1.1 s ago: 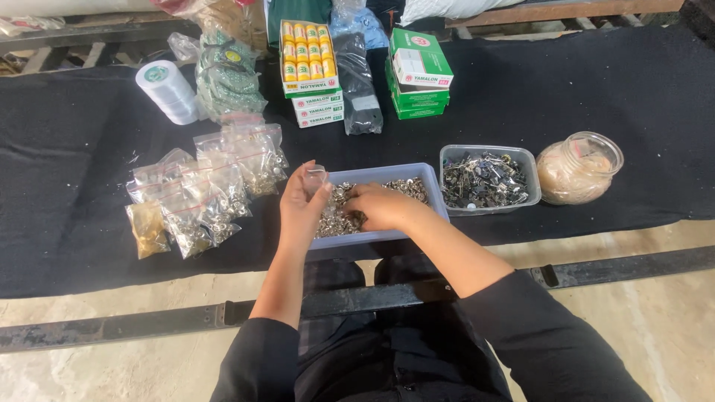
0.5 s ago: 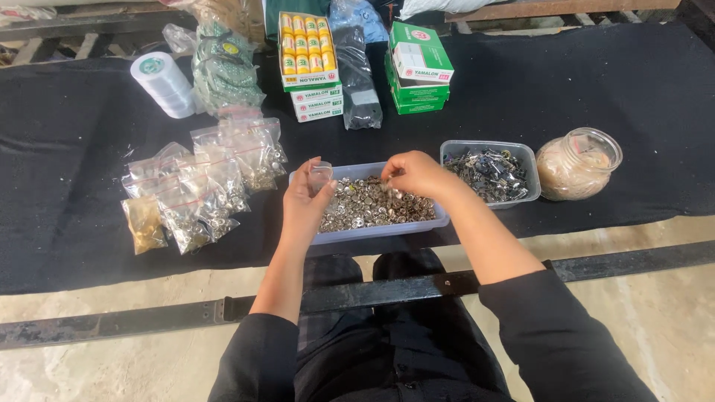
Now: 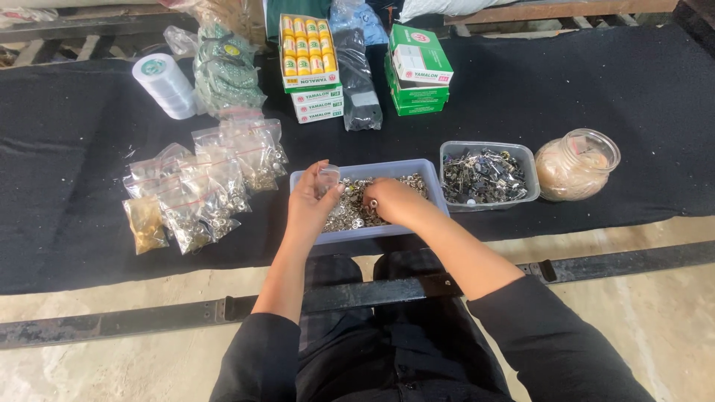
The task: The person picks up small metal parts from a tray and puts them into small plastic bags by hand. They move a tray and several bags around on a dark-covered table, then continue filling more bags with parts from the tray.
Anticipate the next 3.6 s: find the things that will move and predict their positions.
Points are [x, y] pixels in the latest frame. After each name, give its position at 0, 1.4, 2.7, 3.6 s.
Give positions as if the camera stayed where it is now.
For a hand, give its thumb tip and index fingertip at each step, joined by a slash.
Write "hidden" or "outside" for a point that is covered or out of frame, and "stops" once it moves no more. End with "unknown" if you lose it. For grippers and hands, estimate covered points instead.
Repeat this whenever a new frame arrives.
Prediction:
small clear zip bag: [326, 181] [347, 191] [354, 202] [383, 266]
pinch of small silver metal parts: [373, 204] hidden [356, 209] hidden
left hand: [344, 188]/[327, 163] [358, 205]/[343, 180] [369, 223]/[368, 192] [377, 266]/[385, 261]
right hand: [381, 207]/[368, 202] [361, 176]/[345, 171] [366, 185]/[369, 189] [391, 259]/[395, 261]

